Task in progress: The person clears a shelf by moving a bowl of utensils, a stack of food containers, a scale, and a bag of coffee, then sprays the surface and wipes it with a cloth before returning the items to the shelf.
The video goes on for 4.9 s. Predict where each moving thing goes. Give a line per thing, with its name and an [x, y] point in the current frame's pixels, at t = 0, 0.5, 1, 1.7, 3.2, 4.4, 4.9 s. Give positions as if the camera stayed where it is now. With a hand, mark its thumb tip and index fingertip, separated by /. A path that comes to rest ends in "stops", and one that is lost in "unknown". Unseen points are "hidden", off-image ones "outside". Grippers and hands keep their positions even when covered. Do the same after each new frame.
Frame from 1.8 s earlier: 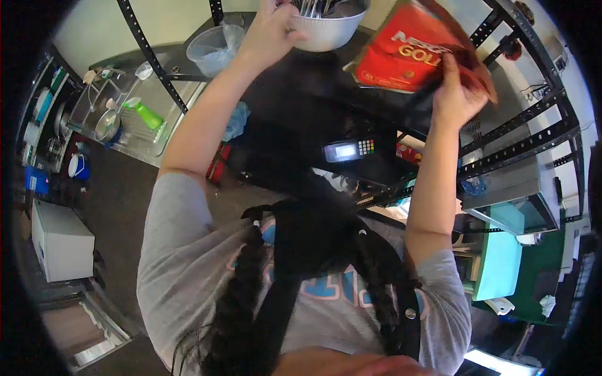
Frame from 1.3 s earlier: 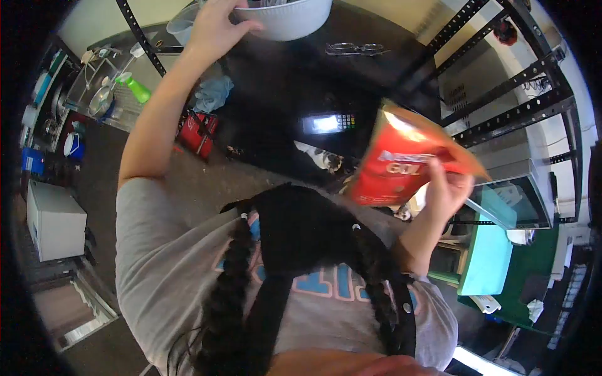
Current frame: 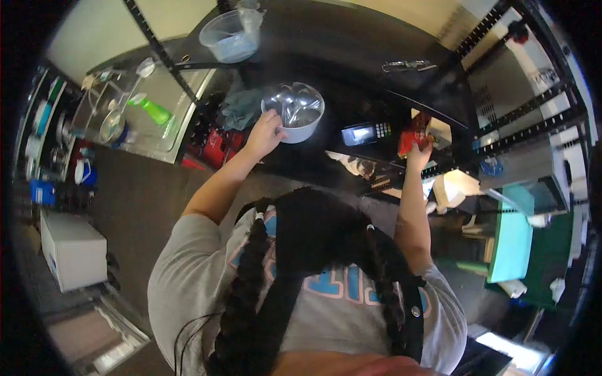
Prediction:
clear plastic food containers: [231, 37] [231, 37] [231, 37] [266, 53] [252, 99] stops
blue cloth: [240, 108] [240, 108] [240, 108] [245, 107] [246, 160] [261, 146] [290, 153]
metal wire beaters: [408, 66] [408, 66] [408, 66] [408, 66] [408, 66] [410, 85] [514, 201]
left hand: [285, 133]/[278, 126] [266, 96]/[260, 86] [180, 64]/[181, 55] [230, 115]/[232, 101] [226, 185]/[233, 145] [249, 147]/[262, 125] [297, 159]/[309, 138]
right hand: [415, 138]/[427, 132] [374, 177]/[379, 172] [321, 123]/[317, 116] [256, 82]/[249, 76] [422, 72]/[420, 66] [394, 98]/[402, 90] [525, 203]/[530, 199]

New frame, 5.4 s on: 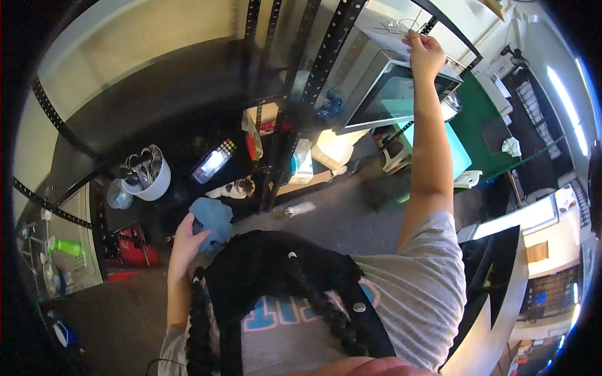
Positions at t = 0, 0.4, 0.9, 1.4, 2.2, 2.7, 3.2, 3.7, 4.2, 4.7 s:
blue cloth: [213, 221] [224, 236] [233, 244] [185, 274] [142, 358] [153, 356] [149, 365] [143, 350] [137, 326] [96, 314]
metal wire beaters: [400, 27] [380, 30] [381, 37] hidden hidden hidden hidden hidden hidden hidden
left hand: [209, 231]/[205, 206] [224, 243]/[218, 222] [230, 254]/[221, 233] [177, 278]/[170, 258] [136, 355]/[127, 343] [168, 357]/[160, 344] outside/[131, 365] [126, 366]/[123, 353] [117, 344]/[108, 335] [89, 348]/[85, 347]
right hand: [414, 28]/[413, 36] [395, 42]/[397, 39] [399, 45]/[388, 39] [291, 198]/[294, 180] [127, 358]/[118, 350] [133, 363]/[124, 356] [157, 328]/[149, 311] [143, 301]/[142, 300] [141, 286]/[134, 263] [111, 243]/[106, 238]

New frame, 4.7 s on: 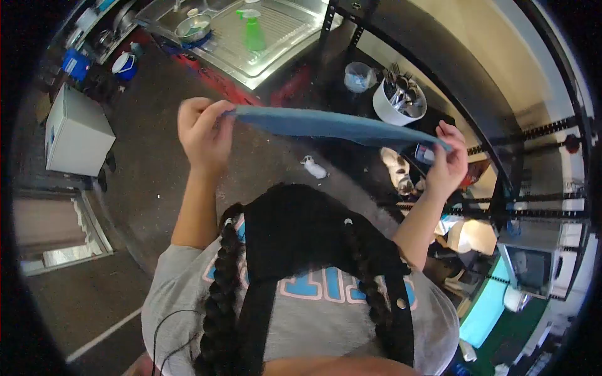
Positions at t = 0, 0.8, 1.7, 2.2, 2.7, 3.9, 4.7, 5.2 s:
blue cloth: [334, 127] [257, 45] [174, 76] [202, 51] [269, 53] [289, 83] [278, 85] [265, 76]
green spray bottle: [253, 33] [253, 33] [250, 28] [251, 46] [375, 56] [495, 178] [521, 155] [431, 27]
left hand: [225, 111]/[227, 104] [254, 37]/[259, 24] [169, 77]/[177, 64] [198, 53]/[208, 41] [261, 50]/[274, 42] [285, 78]/[298, 71] [275, 83]/[288, 74] [257, 73]/[269, 64]
right hand: [436, 139]/[443, 135] [265, 34]/[267, 26] [240, 17]/[247, 10] [254, 32]/[260, 24] [398, 39]/[408, 37] [515, 152]/[514, 154] [541, 134]/[541, 137] [435, 1]/[437, 6]

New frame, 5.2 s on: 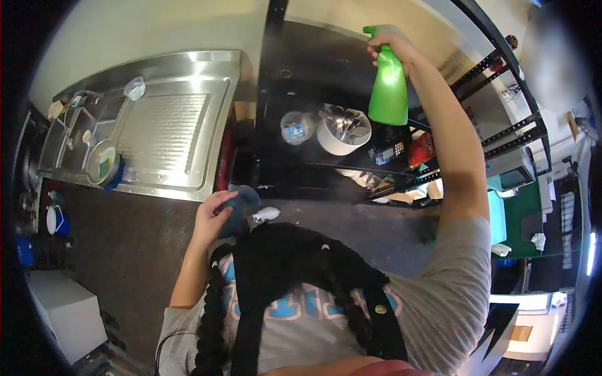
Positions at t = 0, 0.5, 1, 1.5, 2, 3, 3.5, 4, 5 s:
blue cloth: [240, 207] [173, 221] [141, 218] [250, 166] [425, 132] [296, 42] [327, 41] [312, 76] [356, 62]
green spray bottle: [388, 83] [266, 164] [172, 169] [176, 166] stops
small gold ring: [285, 73] [285, 73] [285, 73] [285, 73] [285, 73] [258, 114] [178, 168] [262, 97] [296, 72]
left hand: [230, 209]/[235, 192] [171, 223]/[170, 203] [142, 220]/[134, 196] [263, 177]/[280, 161] [283, 87]/[285, 74] [252, 112]/[252, 106] [188, 158]/[185, 154] [262, 99]/[264, 92] [323, 94]/[320, 83]
right hand: [372, 37]/[372, 42] [230, 142]/[228, 124] [155, 167]/[159, 147] [272, 168]/[258, 161] [429, 114]/[413, 94] [271, 46]/[269, 32] [302, 36]/[306, 23] [286, 91]/[279, 66] [337, 56]/[340, 40]

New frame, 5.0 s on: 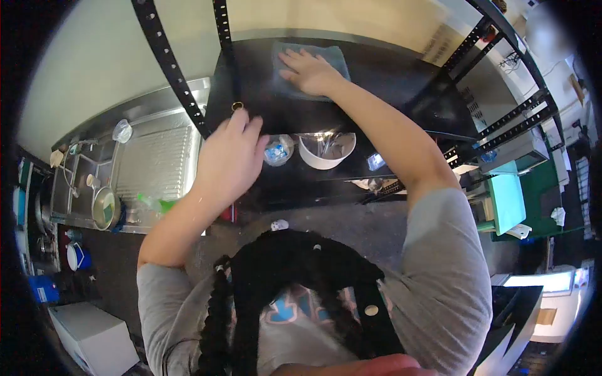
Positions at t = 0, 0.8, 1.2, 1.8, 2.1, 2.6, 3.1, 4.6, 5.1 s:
blue cloth: [310, 70] [264, 54] [403, 76] [355, 97] [440, 116] [401, 117] [449, 98] [317, 114] [431, 122]
left hand: [255, 135]/[251, 122] [212, 238]/[210, 229] [223, 228]/[221, 219] [283, 156]/[287, 131] [314, 142]/[318, 117] [315, 145]/[319, 118] [313, 141]/[320, 114] [221, 236]/[224, 223] [239, 217]/[242, 207]
right hand: [286, 71]/[289, 50] [241, 56]/[242, 41] [396, 65]/[397, 55] [346, 99]/[341, 79] [436, 106]/[435, 92] [401, 113]/[400, 94] [447, 85]/[454, 80] [288, 129]/[292, 104] [420, 130]/[428, 114]

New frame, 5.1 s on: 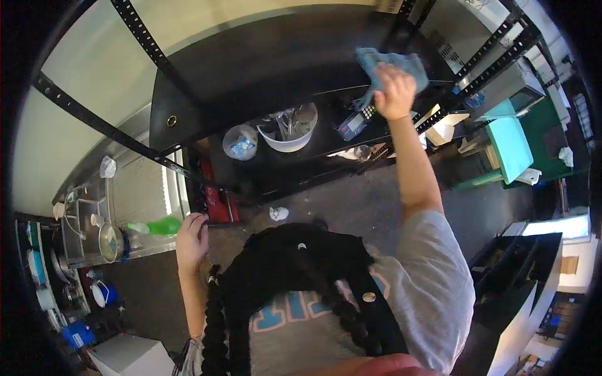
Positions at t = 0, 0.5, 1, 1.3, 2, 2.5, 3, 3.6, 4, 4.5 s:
blue cloth: [390, 73] [417, 71] [248, 103] [204, 129] [153, 258] [148, 260] hidden hidden hidden hidden
left hand: [205, 224]/[205, 215] [208, 225]/[208, 216] [187, 255]/[185, 249] [174, 278]/[170, 271] [136, 257]/[135, 255] [109, 249]/[98, 245] outside outside outside [357, 158]/[358, 143]
right hand: [372, 86]/[376, 65] [412, 70]/[410, 57] [213, 130]/[202, 118] [175, 155]/[174, 140] [177, 264]/[170, 253] [277, 264]/[278, 252] [406, 291]/[407, 281] [426, 291]/[426, 284] [410, 242]/[410, 235] [384, 129]/[385, 121]

